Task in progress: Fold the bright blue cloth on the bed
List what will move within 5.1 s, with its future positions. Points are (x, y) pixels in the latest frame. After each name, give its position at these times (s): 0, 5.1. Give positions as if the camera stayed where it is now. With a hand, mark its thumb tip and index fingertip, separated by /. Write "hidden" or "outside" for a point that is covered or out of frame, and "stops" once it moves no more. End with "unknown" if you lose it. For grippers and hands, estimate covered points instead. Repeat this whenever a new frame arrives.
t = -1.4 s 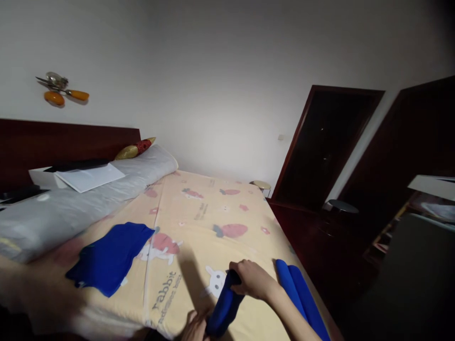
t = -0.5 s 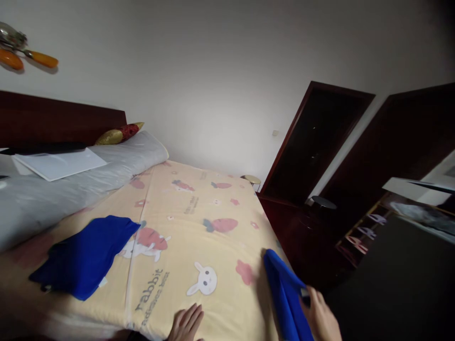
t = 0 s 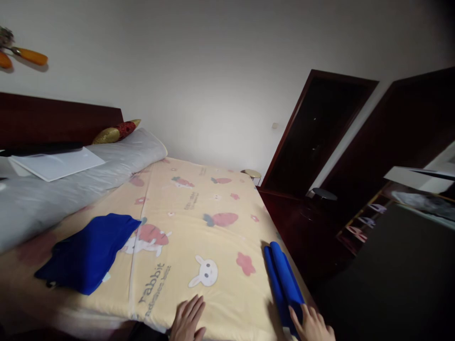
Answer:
bright blue cloth with white tag: (90, 250) (243, 328)
left hand: (200, 326)/(207, 304) (215, 330)/(226, 311)
right hand: (295, 310)/(294, 303) (230, 331)/(232, 331)

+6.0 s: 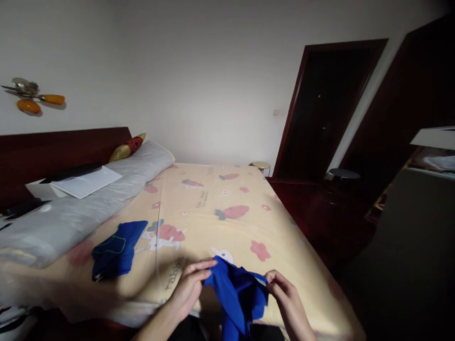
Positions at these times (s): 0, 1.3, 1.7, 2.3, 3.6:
bright blue cloth with white tag: (236, 294) (232, 278) (237, 278) (224, 287) (227, 312)
left hand: (210, 273)/(214, 263) (126, 226)/(126, 225) (132, 240)/(131, 241) (131, 257)/(126, 264) (136, 281)/(132, 283)
right hand: (265, 279)/(269, 285) (360, 273)/(358, 267) (368, 276)/(368, 275) unknown

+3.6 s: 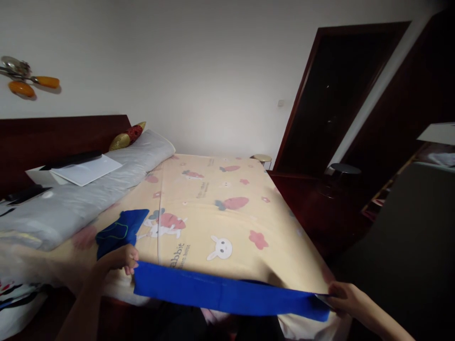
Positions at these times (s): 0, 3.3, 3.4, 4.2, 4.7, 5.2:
bright blue cloth with white tag: (226, 294) (227, 252) (227, 252) (227, 262) stops
left hand: (139, 265)/(136, 266) (155, 264)/(154, 267) (154, 266)/(153, 269) (150, 267)/(144, 270) (216, 259)/(220, 245) (221, 267)/(224, 251)

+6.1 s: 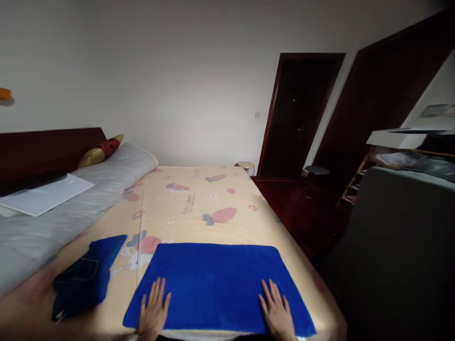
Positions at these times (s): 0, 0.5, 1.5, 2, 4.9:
bright blue cloth with white tag: (218, 286) (218, 287) (222, 286) (221, 286) (212, 268)
left hand: (169, 298)/(165, 282) (173, 293)/(177, 275) (165, 257)/(163, 247) (204, 258)/(207, 246) (194, 215)/(194, 216)
right hand: (258, 299)/(261, 283) (245, 294)/(246, 276) (267, 265)/(268, 252) (223, 262)/(222, 250) (246, 279)/(241, 289)

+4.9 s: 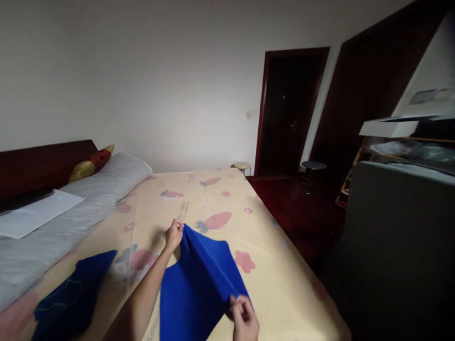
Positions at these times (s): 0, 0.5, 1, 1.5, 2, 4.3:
bright blue cloth with white tag: (199, 282) (185, 291) (191, 340) (189, 321) outside (200, 283)
left hand: (182, 224)/(182, 225) (131, 262)/(137, 252) (127, 293)/(129, 282) (122, 300)/(122, 293) (111, 309)/(112, 304) (160, 340)/(158, 337)
right hand: (234, 294)/(230, 305) (262, 264)/(257, 251) (262, 295)/(262, 281) (265, 300)/(262, 287) (265, 302)/(263, 297) (242, 315)/(248, 322)

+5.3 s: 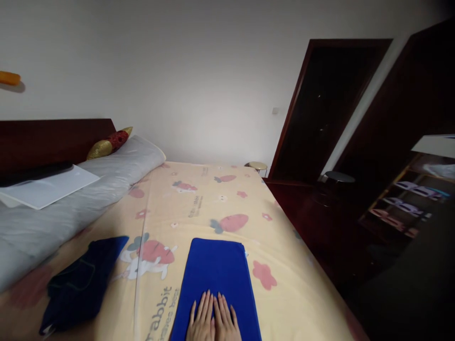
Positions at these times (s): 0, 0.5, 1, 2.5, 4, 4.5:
bright blue cloth with white tag: (216, 286) (216, 277) (216, 284) (217, 281) (216, 282) (216, 285)
left hand: (207, 320)/(214, 299) (204, 310)/(212, 294) unknown
right hand: (215, 320)/(212, 299) (218, 308)/(215, 291) (243, 316)/(247, 299) (234, 294)/(236, 278) (223, 311)/(222, 295) unknown

